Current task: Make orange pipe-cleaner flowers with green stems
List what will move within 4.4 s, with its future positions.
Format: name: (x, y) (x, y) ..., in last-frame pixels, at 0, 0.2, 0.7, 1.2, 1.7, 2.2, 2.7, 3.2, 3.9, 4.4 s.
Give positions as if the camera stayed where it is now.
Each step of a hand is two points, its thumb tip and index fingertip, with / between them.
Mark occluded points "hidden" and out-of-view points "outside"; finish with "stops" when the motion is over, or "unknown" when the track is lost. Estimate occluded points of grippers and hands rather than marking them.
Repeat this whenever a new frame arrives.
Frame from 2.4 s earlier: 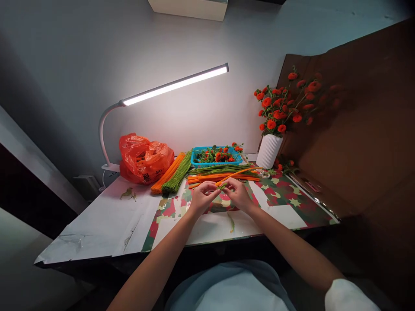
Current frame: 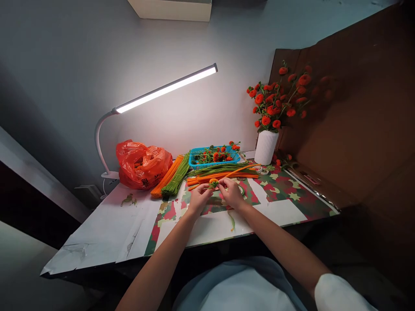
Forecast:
small orange and green pipe-cleaner flower: (213, 184) (214, 185) (213, 184) (212, 183) (214, 183) (213, 188) stops
left hand: (214, 188)/(213, 186) (211, 189)/(211, 186) (217, 189)/(214, 188) (215, 188)/(211, 190) (217, 190)/(213, 186) (219, 191)/(217, 188) (219, 190)/(213, 189) (218, 195)/(217, 194) (215, 198)/(216, 196) (217, 194)/(216, 193)
right hand: (218, 184)/(217, 188) (218, 186)/(218, 189) (216, 185)/(215, 189) (216, 186)/(216, 189) (217, 186)/(215, 182) (216, 188)/(212, 189) (217, 185)/(216, 185) (218, 191)/(217, 192) (215, 194)/(213, 192) (218, 187)/(216, 190)

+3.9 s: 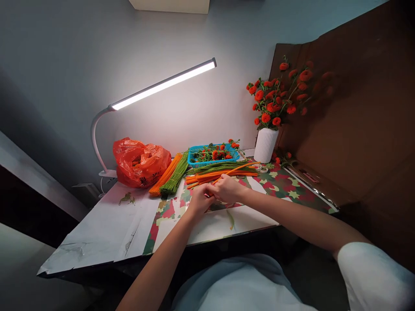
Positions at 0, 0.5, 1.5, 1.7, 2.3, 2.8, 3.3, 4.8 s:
small orange and green pipe-cleaner flower: (211, 191) (213, 189) (213, 192) (213, 192) (216, 203) (212, 189) (214, 192) (216, 192)
left hand: (214, 197)/(215, 195) (217, 193)/(215, 191) (215, 193)/(220, 192) (216, 192)/(220, 193) (223, 201)/(219, 203) (214, 191)/(215, 194) (218, 196)/(216, 198) (219, 196)/(218, 198)
right hand: (214, 193)/(213, 191) (217, 186)/(215, 188) (218, 191)/(223, 193) (221, 190)/(224, 196) (222, 197)/(224, 202) (219, 188)/(219, 191) (222, 190)/(221, 192) (225, 191)/(224, 195)

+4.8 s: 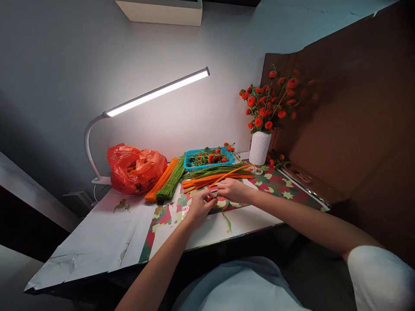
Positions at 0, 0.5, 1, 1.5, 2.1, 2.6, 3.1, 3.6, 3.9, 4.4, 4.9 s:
left hand: (216, 200)/(215, 202) (213, 198)/(216, 203) (215, 194)/(213, 191) (214, 193)/(210, 187) (213, 192)/(210, 196) (212, 193)/(210, 191) (212, 192)/(211, 188) (214, 193)/(213, 193) (213, 193)/(212, 193) (213, 193)/(214, 194) (212, 189)/(213, 189)
right hand: (221, 195)/(220, 199) (219, 202)/(226, 199) (211, 179)/(217, 187) (213, 189)/(214, 190) (212, 192)/(213, 195) (211, 190)/(211, 193) (212, 192)/(216, 198) (215, 193)/(220, 200) (215, 194)/(217, 199) (215, 194)/(221, 199) (218, 193)/(221, 197)

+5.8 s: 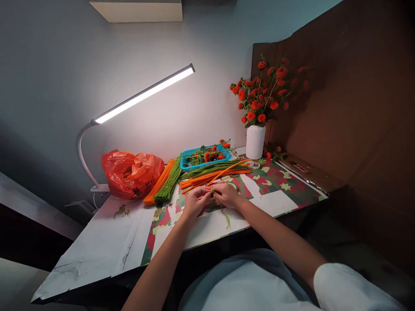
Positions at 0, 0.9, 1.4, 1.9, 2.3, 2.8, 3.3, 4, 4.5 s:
small orange and green pipe-cleaner flower: (211, 193) (205, 186) stops
left hand: (212, 193)/(212, 193) (206, 187)/(205, 189) (203, 186)/(204, 187) (204, 185)/(204, 187) (203, 185)/(202, 187) (202, 185)/(201, 187) (201, 185)/(199, 184) (205, 186)/(204, 184) (208, 189)/(206, 183)
right hand: (214, 193)/(215, 197) (210, 191)/(208, 193) (203, 185)/(208, 188) (205, 183)/(207, 184) (205, 185)/(203, 185) (204, 185)/(207, 187) stops

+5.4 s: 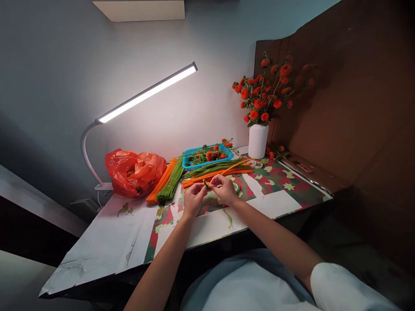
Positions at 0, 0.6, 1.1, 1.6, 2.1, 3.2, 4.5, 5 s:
small orange and green pipe-cleaner flower: (206, 184) (206, 185) (205, 186) (204, 184) (206, 185) (209, 192) (209, 189) (207, 186)

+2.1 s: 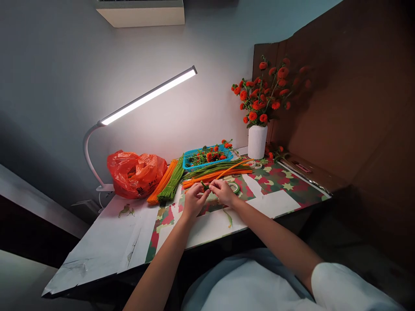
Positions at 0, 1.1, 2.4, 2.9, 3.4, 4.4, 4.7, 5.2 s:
left hand: (210, 191)/(210, 190) (211, 193)/(210, 189) (212, 191)/(211, 187) (208, 189)/(205, 185) (206, 187)/(205, 190) (206, 187)/(202, 185) (207, 187)/(205, 182) (211, 193)/(211, 194)

